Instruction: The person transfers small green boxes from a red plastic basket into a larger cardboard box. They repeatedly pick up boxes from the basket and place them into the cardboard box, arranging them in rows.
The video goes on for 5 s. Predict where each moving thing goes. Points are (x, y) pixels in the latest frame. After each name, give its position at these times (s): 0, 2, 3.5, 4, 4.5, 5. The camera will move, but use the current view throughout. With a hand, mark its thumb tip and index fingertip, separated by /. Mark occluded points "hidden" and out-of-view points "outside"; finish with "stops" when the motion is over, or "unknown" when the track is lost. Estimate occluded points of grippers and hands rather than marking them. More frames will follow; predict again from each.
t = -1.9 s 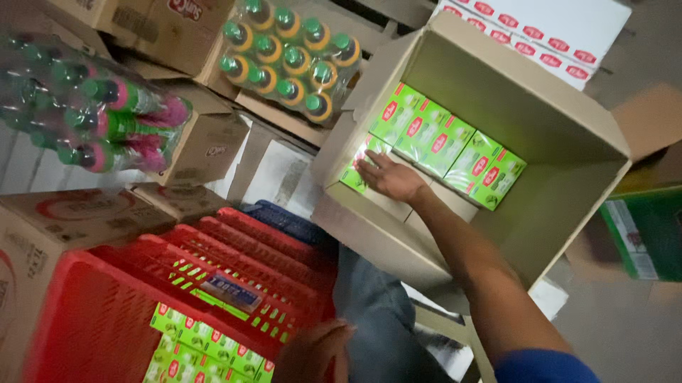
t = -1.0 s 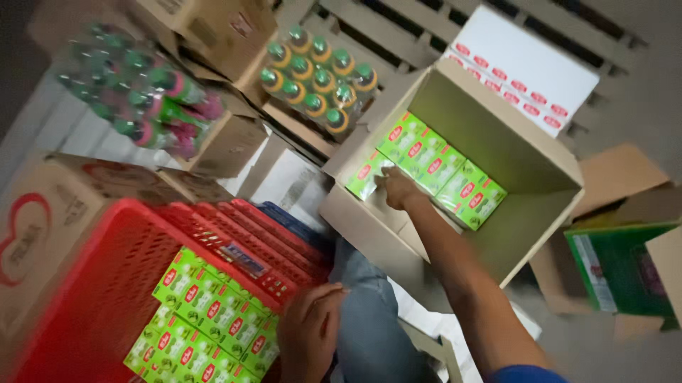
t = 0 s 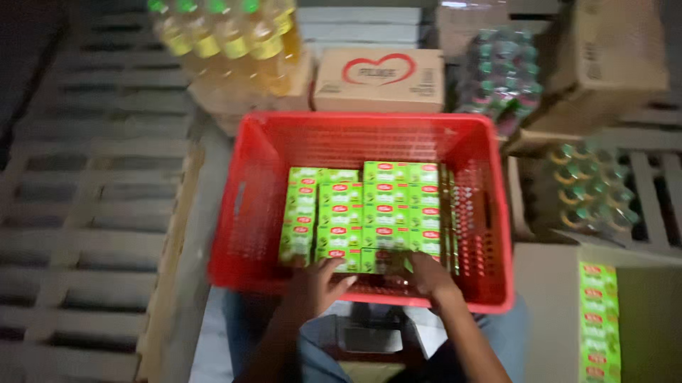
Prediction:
small green tea box: (340, 194) (338, 175) (606, 350) (639, 320) (556, 301) (550, 286)
left hand: (354, 286)/(344, 269) (330, 196)/(326, 169) (567, 357)/(600, 320) (562, 325)/(583, 292) (560, 327)/(577, 299) (551, 320)/(565, 295)

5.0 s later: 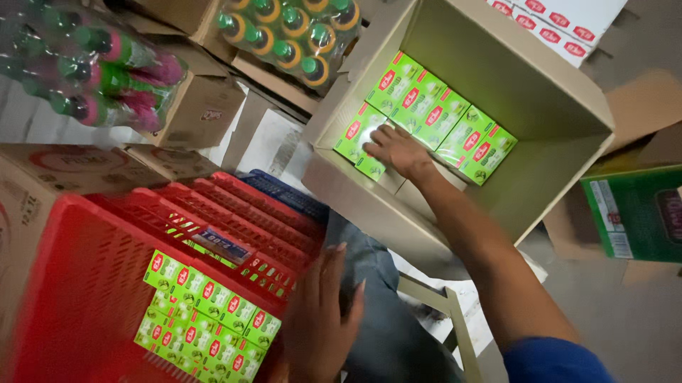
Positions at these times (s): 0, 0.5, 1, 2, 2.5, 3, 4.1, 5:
small green tea box: (196, 339) (196, 339) (196, 339) (196, 339) (196, 339) (196, 339) (195, 331) outside
left hand: (362, 288)/(342, 252) (360, 288)/(342, 253) (360, 289)/(343, 255) outside outside outside (211, 348)/(179, 337) outside
right hand: (380, 156)/(368, 152) (393, 158)/(375, 144) (413, 170)/(374, 145) (282, 274)/(262, 266) outside (251, 382)/(240, 361) (253, 379)/(243, 350) outside

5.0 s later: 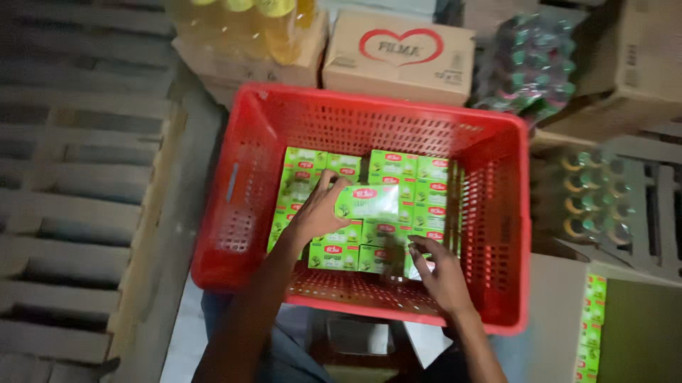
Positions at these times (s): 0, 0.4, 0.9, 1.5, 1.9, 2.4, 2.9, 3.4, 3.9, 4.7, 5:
small green tea box: (368, 202) (495, 262) outside (679, 359) (584, 339) (555, 326) (553, 326) (550, 324) (558, 325) outside hidden
left hand: (347, 225)/(352, 191) (457, 282)/(477, 241) (577, 378)/(637, 362) (618, 366)/(643, 319) (623, 363)/(639, 333) (609, 341)/(602, 321) (580, 333)/(584, 314) (580, 326)/(593, 311) (590, 342)/(597, 329) (424, 329)/(432, 284) (376, 293)/(368, 263)
right hand: (413, 256)/(409, 243) (524, 324)/(521, 309) outside (644, 382)/outside (578, 347)/(582, 334) (548, 327)/(546, 316) (545, 326)/(549, 313) (524, 343)/(529, 318) (523, 340)/(534, 317) (535, 291)/(523, 274) (426, 282)/(416, 270)

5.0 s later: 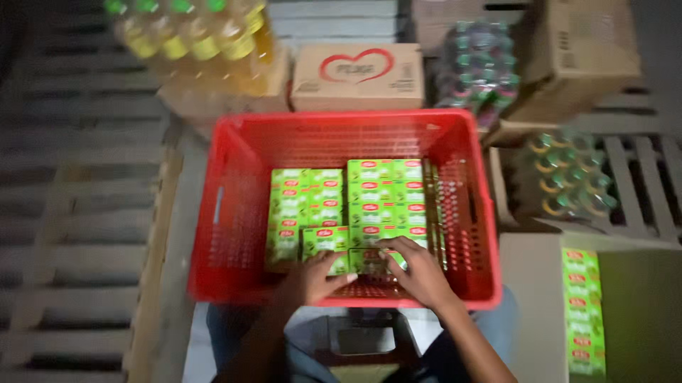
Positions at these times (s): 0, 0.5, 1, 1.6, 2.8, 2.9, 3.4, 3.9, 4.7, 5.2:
small green tea box: (325, 238) (325, 238) (329, 241) (328, 233) (333, 196) (342, 201) (430, 238) (551, 306) (572, 317) (531, 322)
left hand: (351, 283)/(343, 258) (305, 242)/(317, 226) (309, 254)/(325, 229) (322, 235)/(318, 216) (332, 217)/(318, 187) (341, 224)/(326, 195) (419, 267)/(408, 224) (537, 330)/(555, 286) (532, 309)/(563, 288) (532, 309)/(551, 291)
right hand: (387, 261)/(378, 252) (371, 263)/(372, 249) (366, 265)/(366, 253) (372, 267)/(372, 259) (383, 258)/(375, 251) (387, 251)/(380, 244) (480, 272)/(484, 228) (554, 343)/(569, 295) (578, 337)/(575, 314) (529, 320)/(520, 305)

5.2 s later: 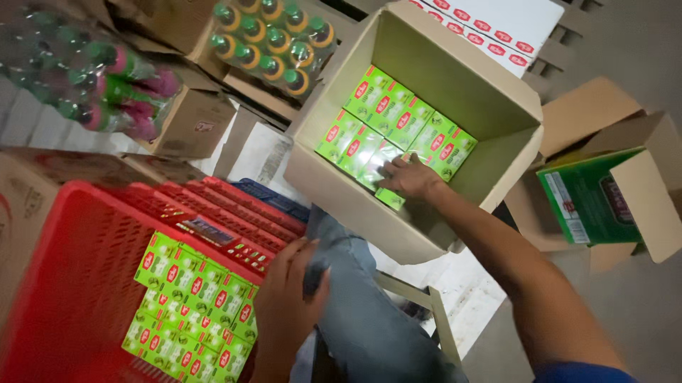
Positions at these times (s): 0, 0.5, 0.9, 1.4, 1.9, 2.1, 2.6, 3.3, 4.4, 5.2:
small green tea box: (230, 363) (230, 363) (230, 363) (230, 363) (230, 363) (230, 363) (230, 363) (230, 363) (238, 348) outside
left hand: (326, 275)/(316, 247) (327, 280)/(317, 255) (323, 279)/(319, 258) (325, 279)/(319, 258) (306, 307)/(293, 287) (266, 353)/(244, 334) outside outside/(198, 370) (236, 379)/(217, 348) outside
right hand: (389, 196)/(376, 189) (405, 187)/(385, 182) (403, 192)/(387, 181) (405, 176)/(404, 174) (413, 178)/(398, 168) (385, 171)/(370, 155) outside/(179, 380) (249, 345)/(233, 321) (216, 358)/(206, 341) (194, 363)/(191, 342)

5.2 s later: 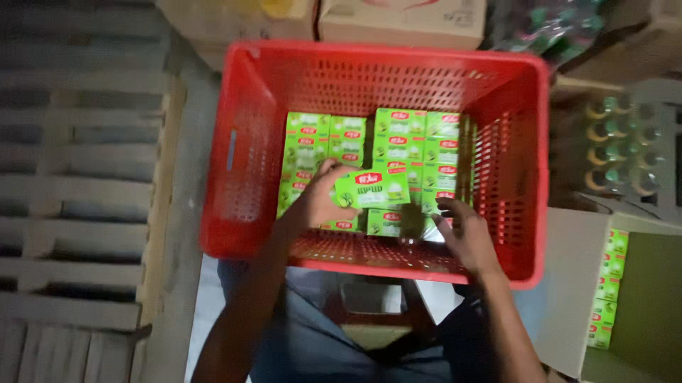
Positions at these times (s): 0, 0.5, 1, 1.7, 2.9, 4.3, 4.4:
small green tea box: (372, 187) (538, 229) (641, 320) (593, 328) (542, 321) (537, 317) (544, 319)
left hand: (358, 215)/(361, 172) (505, 260)/(522, 199) (620, 347)/(666, 304) (587, 296)/(615, 267) (571, 284)/(584, 261) (549, 278)/(559, 262) (542, 278)/(557, 266)
right hand: (435, 222)/(438, 208) (595, 270)/(625, 243) (609, 348)/(650, 304) (593, 341)/(593, 310) (548, 322)/(549, 325) (562, 319)/(569, 316) (556, 303)/(571, 306)

